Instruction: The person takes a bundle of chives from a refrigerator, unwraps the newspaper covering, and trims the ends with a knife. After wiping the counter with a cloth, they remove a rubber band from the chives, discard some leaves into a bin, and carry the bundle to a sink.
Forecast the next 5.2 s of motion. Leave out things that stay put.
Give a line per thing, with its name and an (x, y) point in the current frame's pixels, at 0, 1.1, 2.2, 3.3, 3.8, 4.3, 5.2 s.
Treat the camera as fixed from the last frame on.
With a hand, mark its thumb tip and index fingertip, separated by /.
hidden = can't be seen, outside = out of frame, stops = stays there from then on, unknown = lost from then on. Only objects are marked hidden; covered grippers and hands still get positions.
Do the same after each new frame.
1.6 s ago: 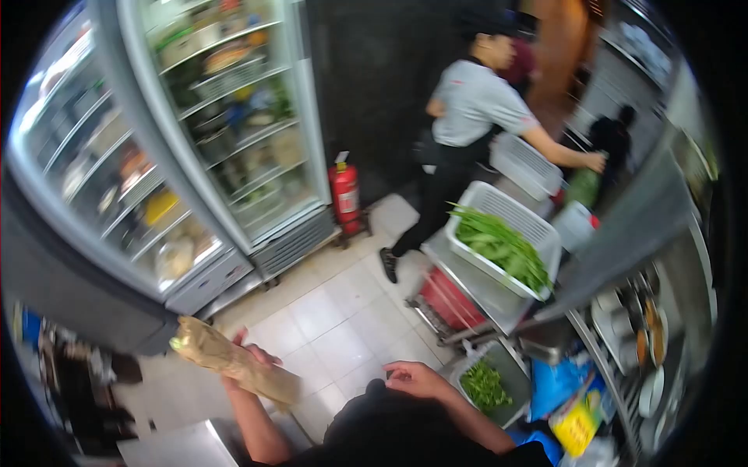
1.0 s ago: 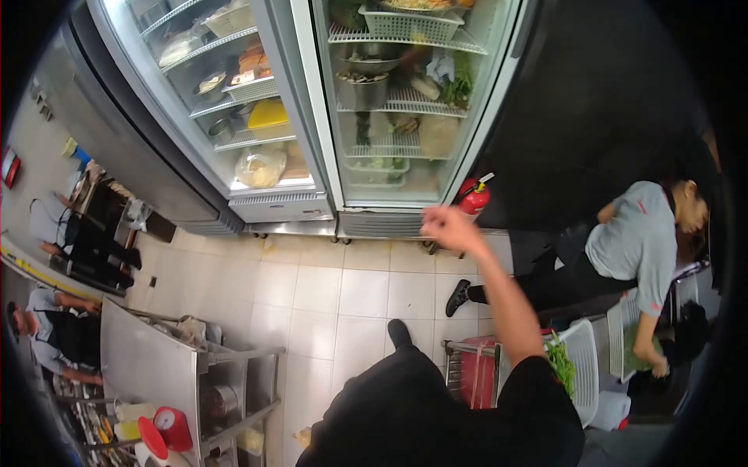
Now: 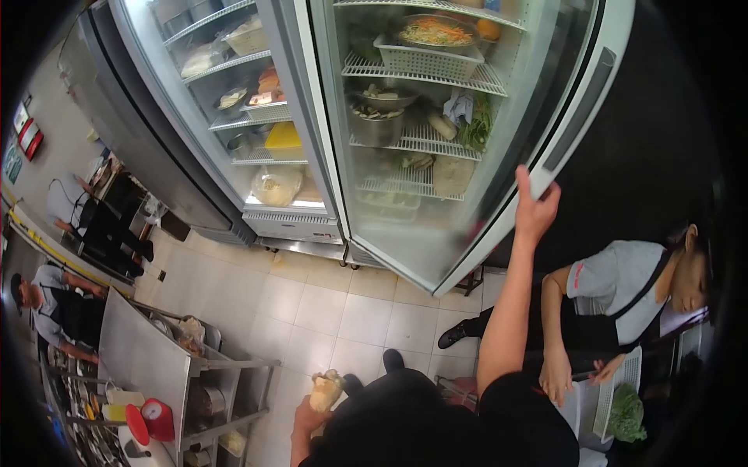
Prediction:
brown paper-wrapped vegetable bundle: (324, 393) (325, 367) hidden hidden hidden hidden hidden
glass refrigerator door: (467, 134) (238, 172) (250, 167) (217, 172) (313, 234) hidden hidden
newspaper-wrapped bundle of chives: (458, 107) (458, 107) (458, 107) (456, 134) (371, 433) outside (237, 455)
left hand: (331, 411)/(316, 400) (337, 365)/(331, 348) (291, 305)/(291, 321) (268, 323)/(254, 319) (311, 370)/(312, 361) (362, 418)/(365, 408) outside
right hand: (519, 168)/(537, 173) (324, 391)/(342, 358) (421, 136)/(434, 129) (457, 140)/(466, 141) (372, 433)/(378, 432) outside outside

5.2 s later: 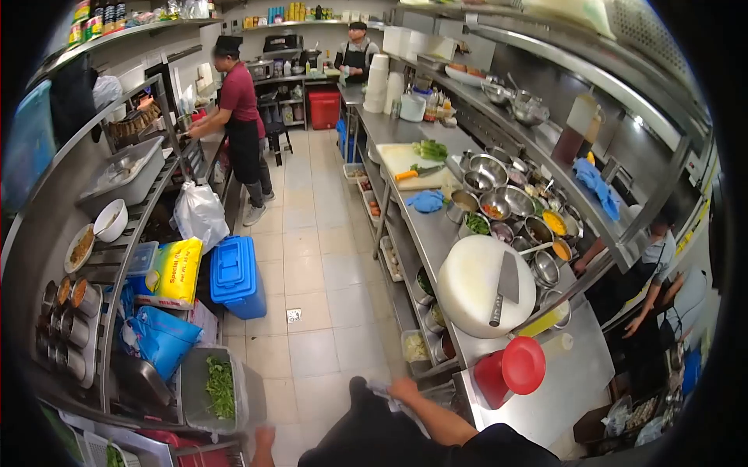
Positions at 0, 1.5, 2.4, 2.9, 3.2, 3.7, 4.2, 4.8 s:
newspaper-wrapped bundle of chives: (397, 404) (316, 188) (391, 141) (391, 141) hidden hidden hidden hidden
bunch of bok choy: (430, 149) (430, 149) (432, 145) (351, 114) (288, 137) (232, 137) (204, 127) (186, 131)
green leaf scraps: (417, 168) (410, 149) hidden hidden hidden hidden hidden hidden
left hand: (276, 423)/(270, 424) (324, 177)/(321, 174) (430, 141)/(425, 147) (355, 119)/(358, 123) (294, 135)/(296, 138) (238, 136)/(234, 140) (213, 121)/(202, 126) (198, 126)/(188, 131)
right hand: (388, 385)/(393, 382) (407, 158)/(420, 162) (427, 143)/(433, 151) (345, 118)/(348, 118) (294, 132)/(295, 129) (246, 133)/(235, 131) (202, 109)/(195, 111) (122, 103)/(120, 103)

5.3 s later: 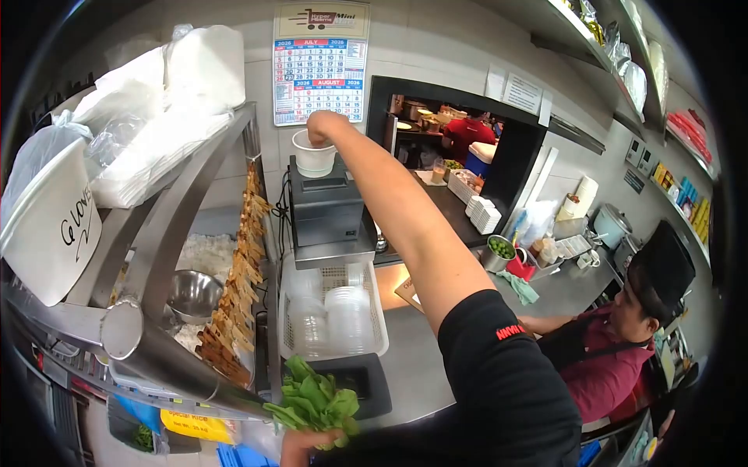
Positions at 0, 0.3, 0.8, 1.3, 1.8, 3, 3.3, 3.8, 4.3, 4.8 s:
bunch of bok choy: (316, 405) (316, 398) (317, 385) (337, 320) (409, 314) (398, 301) (404, 298) (429, 299) (427, 308) (419, 310)
green rubber band: hidden hidden (321, 127) (370, 279) (416, 307) (397, 319) (396, 325) (420, 315) (426, 315) (415, 325)
left hand: (339, 433)/(335, 394) (346, 420)/(340, 387) (351, 403)/(333, 361) (353, 337)/(344, 310) (407, 337)/(410, 313) (396, 326)/(392, 319) (402, 321)/(397, 304) (418, 313)/(425, 307) (396, 323)/(406, 324) (416, 331)/(415, 325)
right hand: (323, 141)/(323, 137) (318, 142)/(319, 128) (316, 111)/(316, 111) (370, 268)/(367, 259) (412, 304)/(412, 295) (415, 361)/(402, 339) (412, 362)/(406, 348) (420, 331)/(430, 321) (429, 328)/(438, 319) (427, 337)/(431, 329)

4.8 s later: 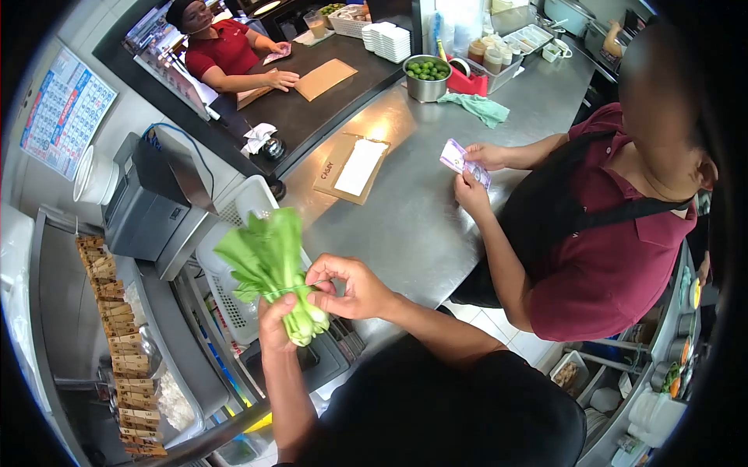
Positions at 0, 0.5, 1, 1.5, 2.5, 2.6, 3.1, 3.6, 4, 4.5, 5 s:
bunch of bok choy: (276, 271) (314, 280) (338, 290) (338, 296) (304, 265) (306, 257) (244, 322) outside outside outside outside
green rubber band: (286, 288) (315, 301) (326, 302) (337, 303) (303, 266) (307, 258) (262, 329) hidden hidden hidden outside
left hand: (292, 298)/(302, 273) (274, 283)/(332, 271) (314, 297)/(358, 288) (319, 299)/(338, 286) (284, 281)/(294, 252) (284, 287)/(286, 252) (269, 358)/(270, 307) outside outside outside outside
right hand: (316, 293)/(315, 280) (334, 254)/(330, 249) (333, 274)/(323, 258) (388, 232)/(372, 240) (341, 290)/(335, 248) (337, 305)/(330, 249) (299, 359)/(283, 299) outside outside outside outside

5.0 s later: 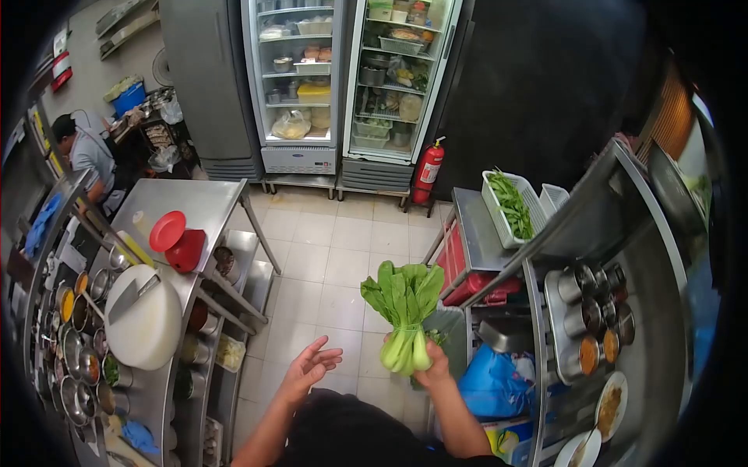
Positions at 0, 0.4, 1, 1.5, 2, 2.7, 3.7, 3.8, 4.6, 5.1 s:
glass refrigerator door: (395, 76) (395, 76) (395, 76) (402, 59) (418, 51) (345, 83) (348, 72) (355, 72) (384, 81) (384, 81)
bunch of bok choy: (404, 315) (327, 268) (309, 161) (373, 131) (434, 151) (416, 157) hidden hidden hidden hidden
left hand: (322, 366)/(327, 335) (327, 278)/(342, 281) (321, 169)/(316, 168) (386, 137)/(379, 137) (425, 153)/(423, 149) (384, 154)/(371, 158) (385, 155)/(378, 157) (390, 156)/(385, 157) unknown
right hand: (425, 346)/(392, 330) (344, 285)/(352, 270) (394, 141)/(397, 137) (433, 66)/(443, 70) (439, 118)/(437, 119) (414, 154)/(419, 159) (392, 171)/(392, 172) (398, 156)/(396, 160) unknown

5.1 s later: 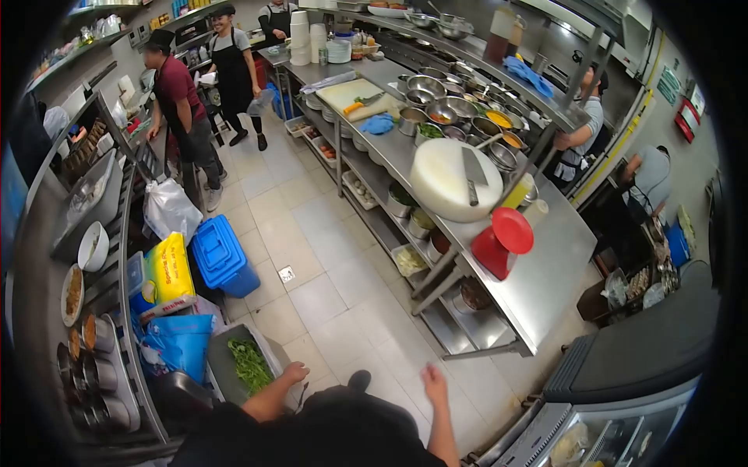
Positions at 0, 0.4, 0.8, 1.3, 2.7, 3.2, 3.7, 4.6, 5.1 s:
orange-handled knife: (362, 103) (362, 103) (362, 103) (363, 100) (360, 104) (343, 107) (338, 104) (193, 216) (191, 225)
green leaf scraps: (359, 99) (359, 99) (359, 99) (359, 99) (359, 99) (356, 103) (368, 95) (209, 319) hidden
left hand: (309, 367)/(304, 364) (291, 353)/(291, 358) (299, 314)/(297, 317) (314, 164)/(313, 170) (350, 93)/(354, 84) (359, 96)/(366, 92) (360, 97)/(368, 94) (209, 332)/(212, 341) (194, 278)/(200, 295)
right hand: (422, 372)/(427, 365) (391, 320)/(395, 315) (354, 207)/(358, 206) (348, 104)/(356, 103) (355, 107)/(363, 105) (336, 105)/(337, 110) (331, 101)/(333, 105) (193, 190)/(193, 198) (184, 207)/(191, 212)

